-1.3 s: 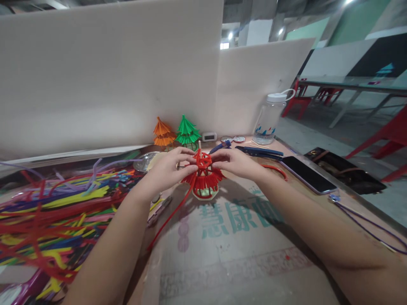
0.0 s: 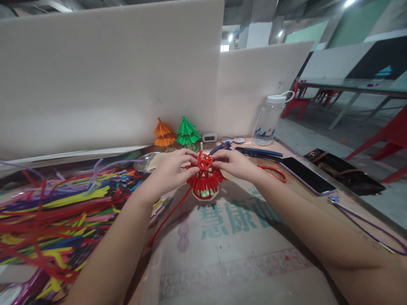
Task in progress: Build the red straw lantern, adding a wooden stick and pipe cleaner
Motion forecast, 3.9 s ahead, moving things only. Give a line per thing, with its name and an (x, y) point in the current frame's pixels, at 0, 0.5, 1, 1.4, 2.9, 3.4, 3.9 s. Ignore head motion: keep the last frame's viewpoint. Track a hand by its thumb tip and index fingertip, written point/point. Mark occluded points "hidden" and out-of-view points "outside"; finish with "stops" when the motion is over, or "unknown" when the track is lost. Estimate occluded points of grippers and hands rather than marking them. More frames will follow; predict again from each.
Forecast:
red straw lantern: (204, 177) (205, 177) (205, 177) (204, 177) (204, 177) (204, 177) (212, 185)
left hand: (200, 167)/(202, 168) (198, 165)/(200, 169) (197, 165)/(198, 164) (187, 150)/(187, 160) (187, 154)/(188, 155) (191, 156)/(195, 158) (193, 153)/(193, 158)
right hand: (212, 164)/(204, 165) (212, 164)/(204, 165) (213, 162)/(207, 163) (209, 150)/(204, 150) (256, 173)/(238, 187) (217, 165)/(204, 154) (223, 164)/(217, 161)

